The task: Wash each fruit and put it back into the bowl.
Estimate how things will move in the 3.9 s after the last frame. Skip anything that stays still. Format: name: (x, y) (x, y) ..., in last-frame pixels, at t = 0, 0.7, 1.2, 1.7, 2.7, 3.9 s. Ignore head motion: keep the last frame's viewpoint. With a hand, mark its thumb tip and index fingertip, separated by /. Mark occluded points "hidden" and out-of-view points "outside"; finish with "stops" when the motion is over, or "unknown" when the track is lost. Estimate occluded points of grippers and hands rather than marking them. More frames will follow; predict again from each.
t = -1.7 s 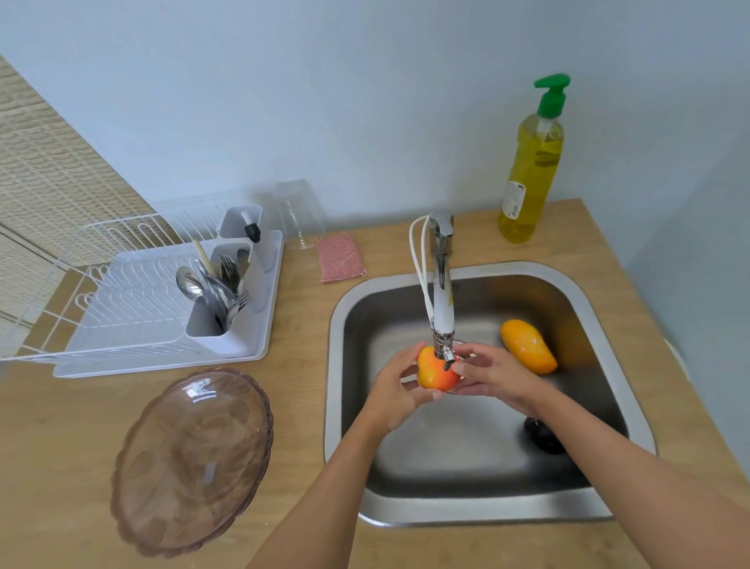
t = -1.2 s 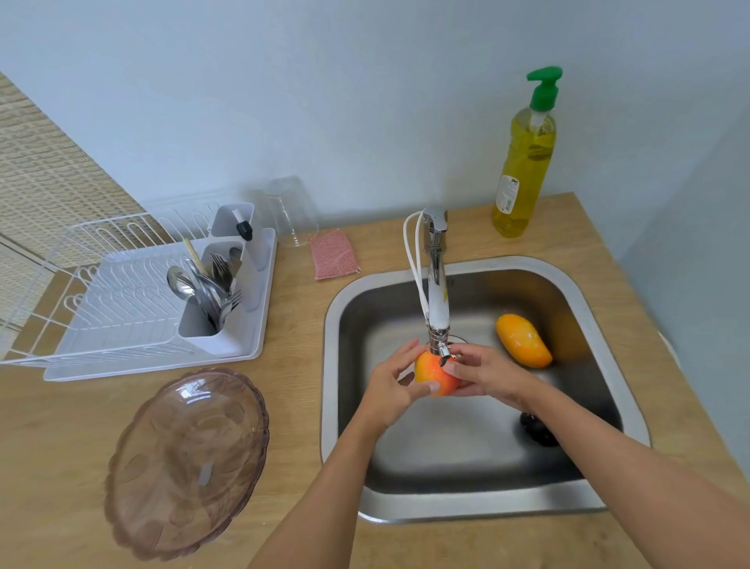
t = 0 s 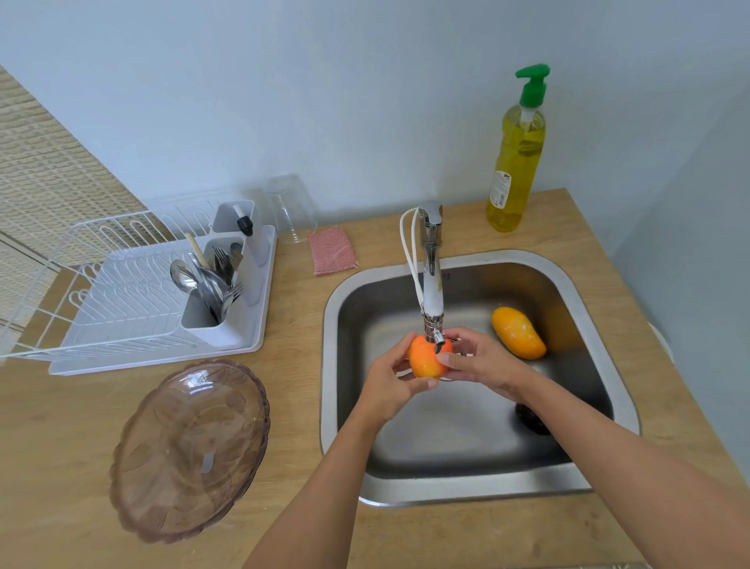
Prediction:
red-yellow apple: (430, 357) (436, 359) (432, 360) (435, 364) (436, 359) (210, 393)
dark purple plum: (534, 417) (534, 417) (534, 417) (534, 417) (534, 417) (440, 372)
left hand: (439, 379)/(419, 333) (439, 372)/(428, 330) (434, 364)/(425, 335) (441, 371)/(429, 337) (443, 376)/(425, 339) (228, 418)/(199, 384)
right hand: (434, 358)/(430, 337) (436, 355)/(431, 335) (436, 373)/(431, 338) (437, 359)/(430, 338) (449, 340)/(440, 354) (442, 398)/(436, 361)

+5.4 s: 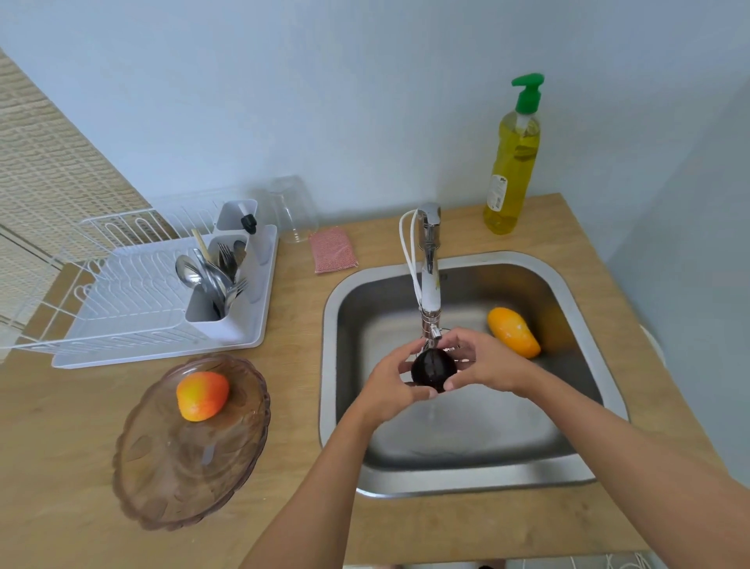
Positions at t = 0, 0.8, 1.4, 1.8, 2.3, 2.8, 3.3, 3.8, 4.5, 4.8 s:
dark purple plum: (434, 370) (431, 357) (430, 351) (431, 356) (436, 353) (438, 362) (432, 355) (432, 358) (435, 355) (424, 356)
left hand: (434, 394)/(427, 343) (431, 380)/(421, 338) (432, 377)/(425, 330) (431, 378)/(425, 338) (435, 380)/(430, 332) (433, 387)/(433, 342) (436, 377)/(429, 334) (438, 376)/(433, 337) (440, 378)/(432, 334) (430, 371)/(421, 344)
right hand: (450, 389)/(439, 353) (439, 375)/(430, 335) (441, 345)/(431, 336) (438, 352)/(431, 344) (443, 341)/(431, 338) (441, 350)/(431, 350) (440, 352)/(433, 334) (442, 364)/(435, 338) (440, 337)/(431, 349) (463, 334)/(481, 321)

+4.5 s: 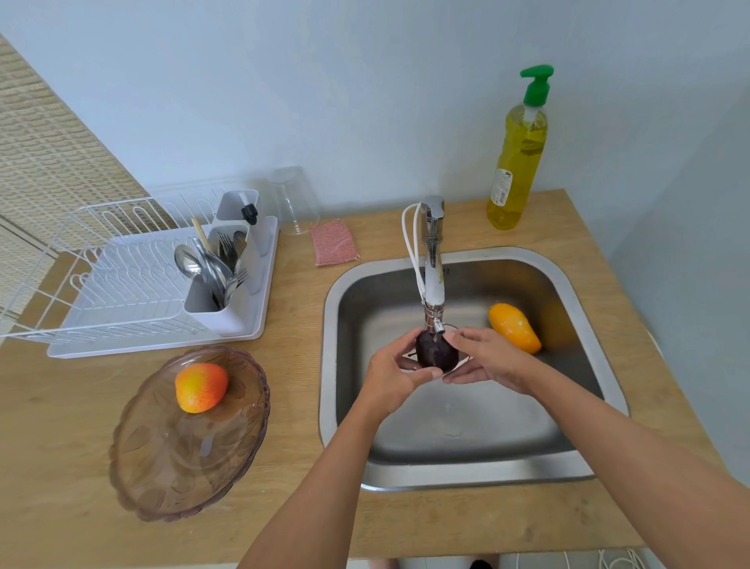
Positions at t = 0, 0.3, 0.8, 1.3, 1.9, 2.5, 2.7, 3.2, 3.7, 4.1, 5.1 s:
dark purple plum: (437, 350) (426, 351) (388, 357) (290, 363) (220, 427) (209, 444) stops
yellow mango: (513, 327) (513, 327) (507, 322) (468, 332) (400, 358) (428, 359) (438, 356) (445, 341) (444, 342) (440, 345) (434, 349)
left hand: (442, 373)/(434, 329) (432, 365)/(423, 338) (395, 375)/(381, 347) (301, 386)/(276, 352) (240, 449)/(200, 414) (417, 387)/(419, 334) (426, 374)/(425, 336) (432, 355)/(424, 327) (434, 354)/(427, 323) (431, 361)/(421, 323) (415, 347)/(411, 331)
right hand: (443, 332)/(433, 344) (465, 329)/(483, 317) (499, 340)/(521, 323) (476, 357)/(486, 330) (418, 373)/(416, 336) (439, 373)/(436, 344) (450, 373)/(445, 338) (451, 355)/(448, 325) (451, 352)/(450, 334) (448, 343)/(447, 336) (443, 361)/(441, 327)

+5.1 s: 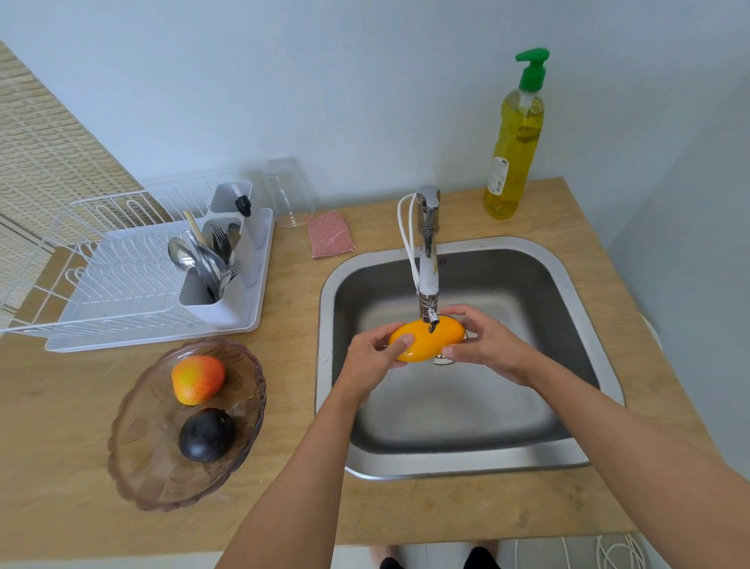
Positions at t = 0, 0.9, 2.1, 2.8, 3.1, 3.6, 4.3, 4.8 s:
yellow mango: (427, 338) (431, 337) (415, 339) (437, 339) (421, 345) (389, 349) (261, 332) (145, 406)
left hand: (410, 337)/(407, 321) (419, 345)/(409, 320) (405, 357)/(394, 320) (432, 357)/(421, 317) (418, 355)/(401, 329) (388, 361)/(370, 333) (255, 352)/(230, 326) (137, 439)/(106, 416)
right hand: (439, 351)/(437, 317) (447, 341)/(445, 324) (432, 332)/(430, 325) (455, 327)/(455, 345) (452, 279)/(463, 256) (397, 228)/(420, 199) (303, 250)/(318, 214) (237, 379)/(247, 334)

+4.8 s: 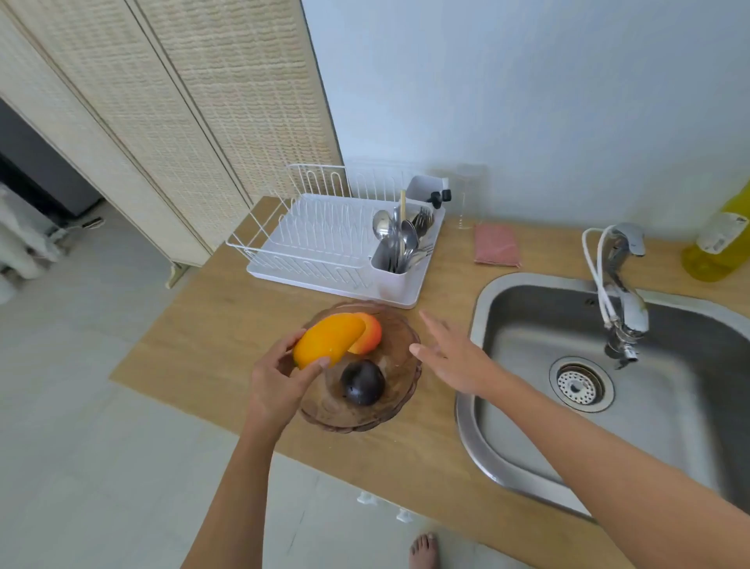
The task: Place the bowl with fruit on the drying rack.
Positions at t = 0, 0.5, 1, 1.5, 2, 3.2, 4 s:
red-yellow apple: (366, 333) (366, 333) (366, 333) (366, 333) (361, 333) (300, 166) (320, 175)
dark purple plum: (362, 382) (362, 382) (362, 382) (362, 382) (359, 384) (288, 201) (308, 208)
yellow mango: (328, 339) (317, 348) (327, 354) (325, 359) (324, 360) (261, 187) (287, 192)
brown glass bowl: (357, 367) (357, 367) (357, 367) (354, 366) (347, 367) (280, 187) (303, 192)
left hand: (327, 362)/(307, 335) (329, 365)/(296, 351) (343, 368)/(304, 352) (291, 359)/(286, 327) (291, 364)/(300, 324) (237, 193)/(247, 165) (268, 197)/(277, 175)
right hand: (411, 344)/(421, 310) (403, 355)/(410, 320) (402, 356)/(407, 318) (403, 361)/(409, 320) (398, 369)/(407, 325) (328, 196)/(328, 172) (344, 201)/(347, 185)

